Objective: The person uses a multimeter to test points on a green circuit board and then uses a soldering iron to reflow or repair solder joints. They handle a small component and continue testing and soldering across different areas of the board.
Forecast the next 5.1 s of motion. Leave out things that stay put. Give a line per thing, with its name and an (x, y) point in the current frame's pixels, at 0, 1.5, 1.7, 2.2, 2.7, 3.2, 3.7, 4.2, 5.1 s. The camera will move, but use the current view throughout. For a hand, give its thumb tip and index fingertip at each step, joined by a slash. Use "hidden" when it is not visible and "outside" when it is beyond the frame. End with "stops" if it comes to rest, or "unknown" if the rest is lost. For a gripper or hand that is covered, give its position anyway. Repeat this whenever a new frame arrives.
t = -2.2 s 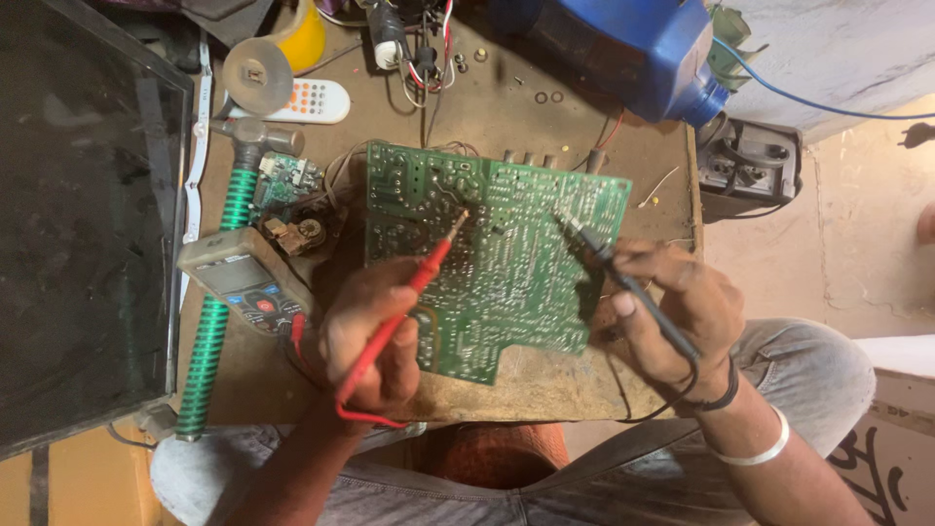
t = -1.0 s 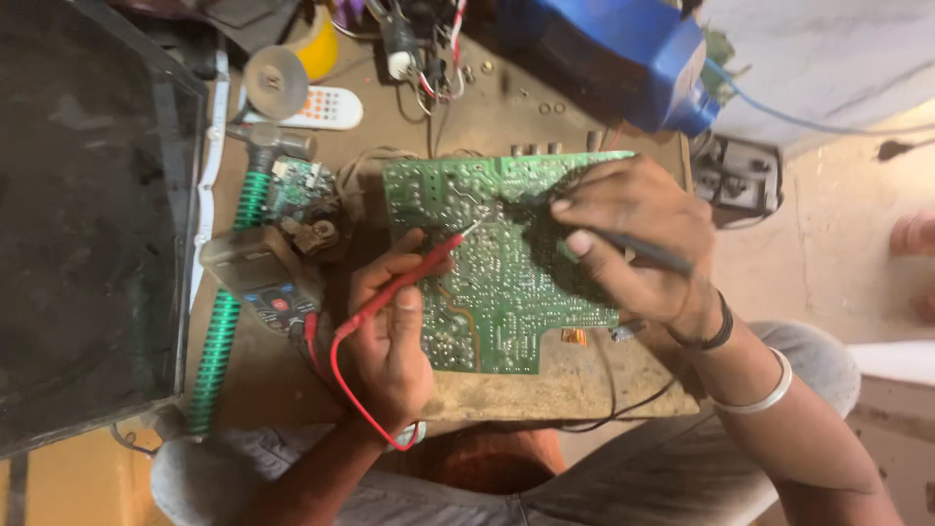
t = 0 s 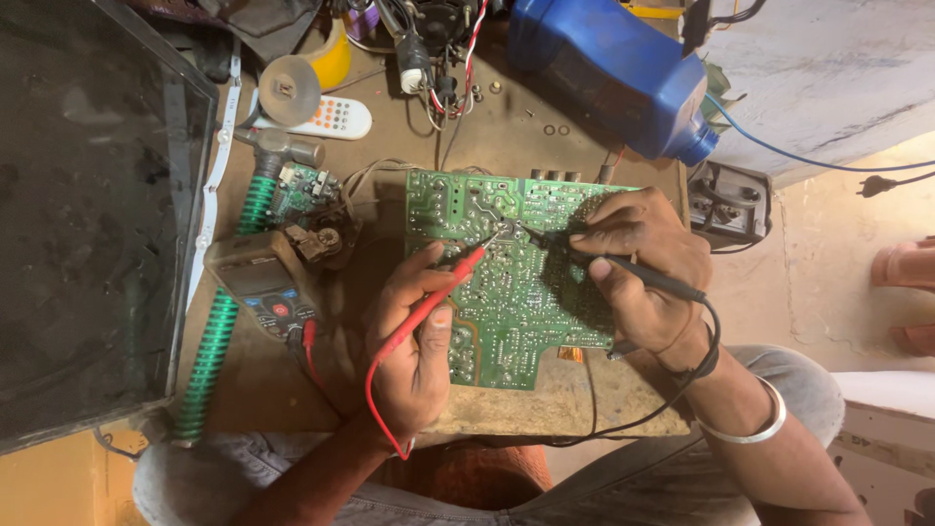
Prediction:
black multimeter probe: (625, 266) (632, 259) (632, 257) (625, 258) (585, 278) (581, 270) (569, 272) (565, 270) (588, 253)
left hand: (442, 307)/(446, 276) (455, 309)/(458, 286) (456, 308)/(458, 283) (454, 310)/(456, 285) (454, 309)/(456, 283) (453, 312)/(455, 286) (460, 315)/(459, 289) stops
right hand: (594, 263)/(585, 238) (598, 257)/(589, 236) (598, 255)/(591, 234) (602, 259)/(588, 236) (569, 285)/(552, 250) (567, 280)/(548, 243) (554, 277)/(535, 242) (548, 279)/(529, 244) (576, 261)/(564, 225)

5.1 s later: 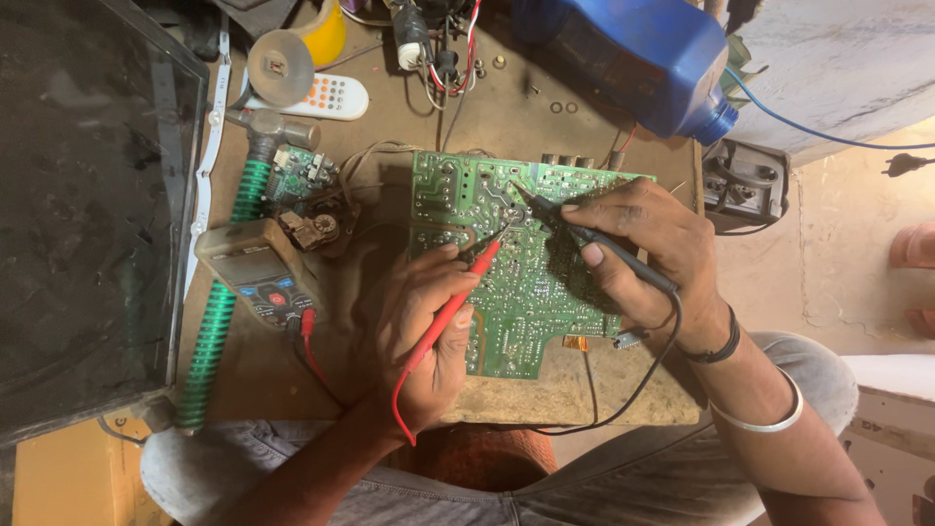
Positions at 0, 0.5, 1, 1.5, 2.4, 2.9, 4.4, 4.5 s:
black multimeter probe: (602, 243) (608, 238) (608, 237) (609, 238) (608, 234) (609, 237) (580, 274) (582, 280)
right hand: (589, 251)/(576, 212) (596, 243)/(582, 206) (600, 245)/(585, 206) (596, 240)/(583, 206) (595, 237)/(585, 205) (594, 240)/(582, 207) (569, 284)/(558, 242) (570, 288)/(558, 249)

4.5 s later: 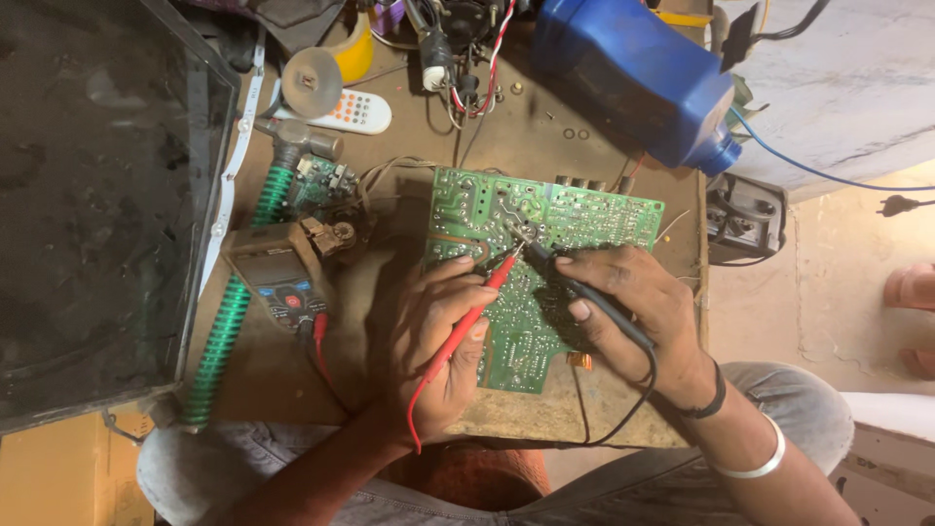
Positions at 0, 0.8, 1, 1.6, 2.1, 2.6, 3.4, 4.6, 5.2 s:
black multimeter probe: (590, 295) (586, 285) (592, 288) (596, 298) (616, 324) (608, 307) (593, 295) (621, 298) (623, 324)
right hand: (578, 302)/(568, 264) (582, 289)/(573, 255) (581, 289)/(575, 255) (582, 303)/(576, 272) (582, 307)/(591, 298) (577, 302)/(587, 281) (574, 297)/(571, 263) (601, 293)/(593, 267) (602, 304)/(597, 288)

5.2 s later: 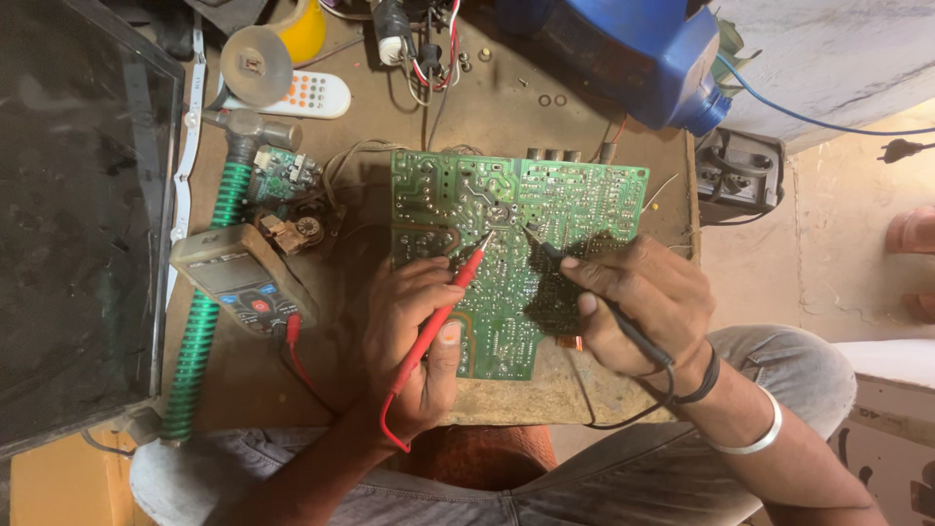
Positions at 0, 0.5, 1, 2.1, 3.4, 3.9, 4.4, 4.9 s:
red multimeter probe: (443, 310) (440, 312) (429, 304) (438, 289) (438, 293) (458, 332) (449, 329) (467, 337)
black multimeter probe: (606, 304) (561, 363) (606, 343) (455, 417) (463, 408) (464, 427) (465, 431) (462, 435)
small orange ribbon cable piece: (570, 342) hidden hidden hidden (520, 341) (497, 337) (500, 333) (494, 349)
left hand: (455, 319)/(453, 290) (452, 317)/(450, 290) (440, 312)/(448, 285) (461, 340)/(466, 313) (489, 343)/(444, 341) (499, 355)/(463, 367) (497, 351)/(460, 368) (494, 357)/(469, 372)
right hand: (583, 284)/(576, 268) (526, 360)/(526, 343) (547, 328)/(539, 314) (550, 336)/(557, 321) (519, 358)/(520, 343) (513, 344)/(505, 325) (516, 350)/(509, 324) (518, 353)/(515, 345)

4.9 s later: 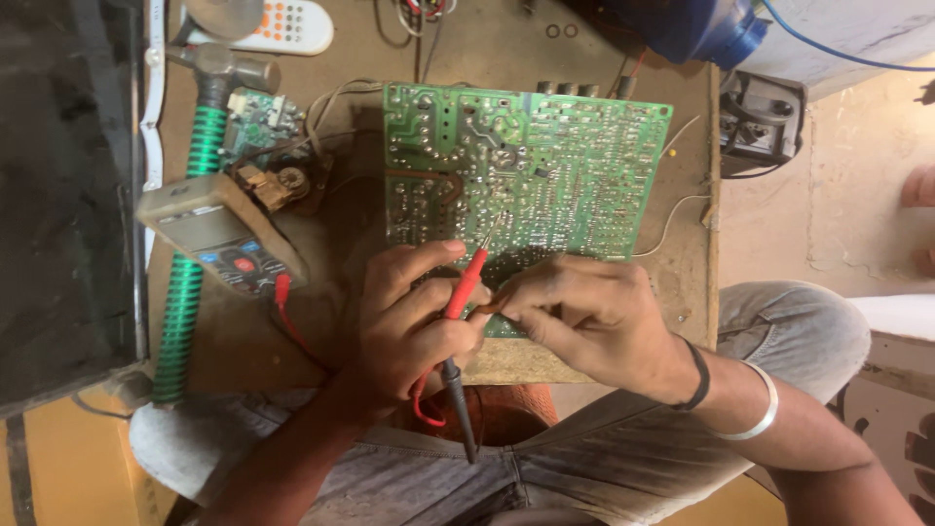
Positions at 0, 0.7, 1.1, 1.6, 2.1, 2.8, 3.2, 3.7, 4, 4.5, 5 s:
red multimeter probe: (462, 295) (456, 294) (464, 300) (460, 304) (464, 304) (460, 296) (433, 292) (455, 306) (450, 309) (458, 305) (445, 297)
black multimeter probe: (456, 397) (457, 400) (456, 403) (450, 405) (450, 407) (458, 403) (452, 404) (444, 415) (444, 419) (447, 408) (438, 413)
left hand: (491, 317)/(463, 332) (495, 318)/(461, 332) (494, 325)/(462, 338) (491, 327)/(459, 338) (490, 334)/(460, 342) (480, 338)/(467, 333) (481, 325)/(443, 336) (488, 335)/(459, 342) (490, 331)/(451, 346) (486, 340)/(457, 346) (471, 354)/(445, 345)
right hand: (517, 312)/(513, 304) (511, 323)/(517, 304) (500, 335)/(512, 310) (507, 319)/(516, 300) (519, 333)/(515, 319) (512, 343)/(505, 328) (521, 335)/(515, 322) (505, 337)/(508, 323) (509, 335)/(507, 324) (497, 339)/(505, 320) (492, 351)/(478, 329)

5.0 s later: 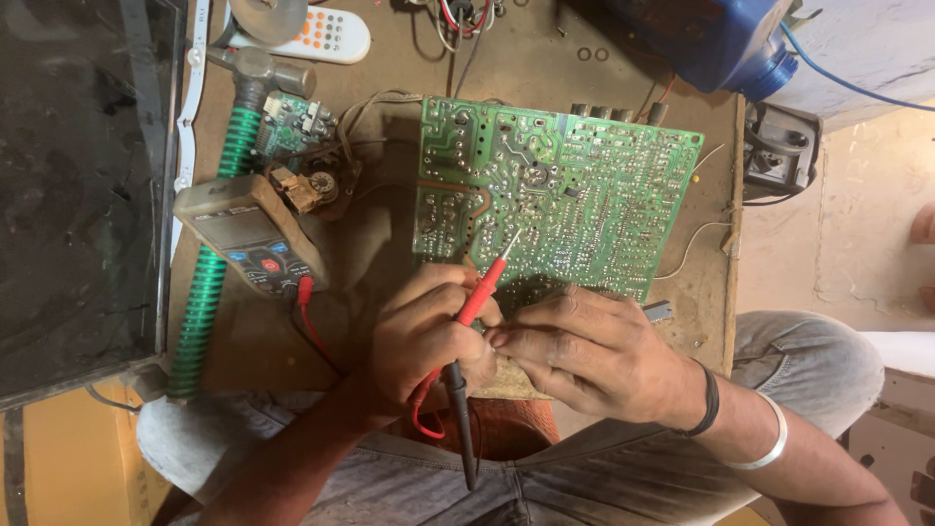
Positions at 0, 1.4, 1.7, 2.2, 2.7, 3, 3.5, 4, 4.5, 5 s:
red multimeter probe: (473, 304) (481, 315) (479, 315) (477, 308) (477, 310) (491, 318) (491, 321) (477, 314) (441, 296) (427, 271)
black multimeter probe: (462, 421) (457, 425) (461, 422) (464, 418) (464, 421) (464, 428) (467, 424) (461, 421) (393, 453) (363, 442)
left hand: (496, 363)/(472, 352) (515, 366)/(476, 365) (517, 366)/(474, 363) (512, 359)/(470, 360) (512, 346)/(473, 359) (503, 379)/(480, 370) (509, 354)/(476, 359) (510, 353)/(474, 362) (445, 384)/(451, 335) (420, 340)/(433, 327)
right hand: (516, 361)/(505, 338) (530, 343)/(523, 338) (532, 339)/(528, 334) (536, 335)/(543, 314) (529, 338)/(538, 318) (524, 364)/(524, 345) (535, 348)/(540, 339) (533, 345)/(539, 336) (606, 233)/(613, 228) (590, 215)/(594, 203)

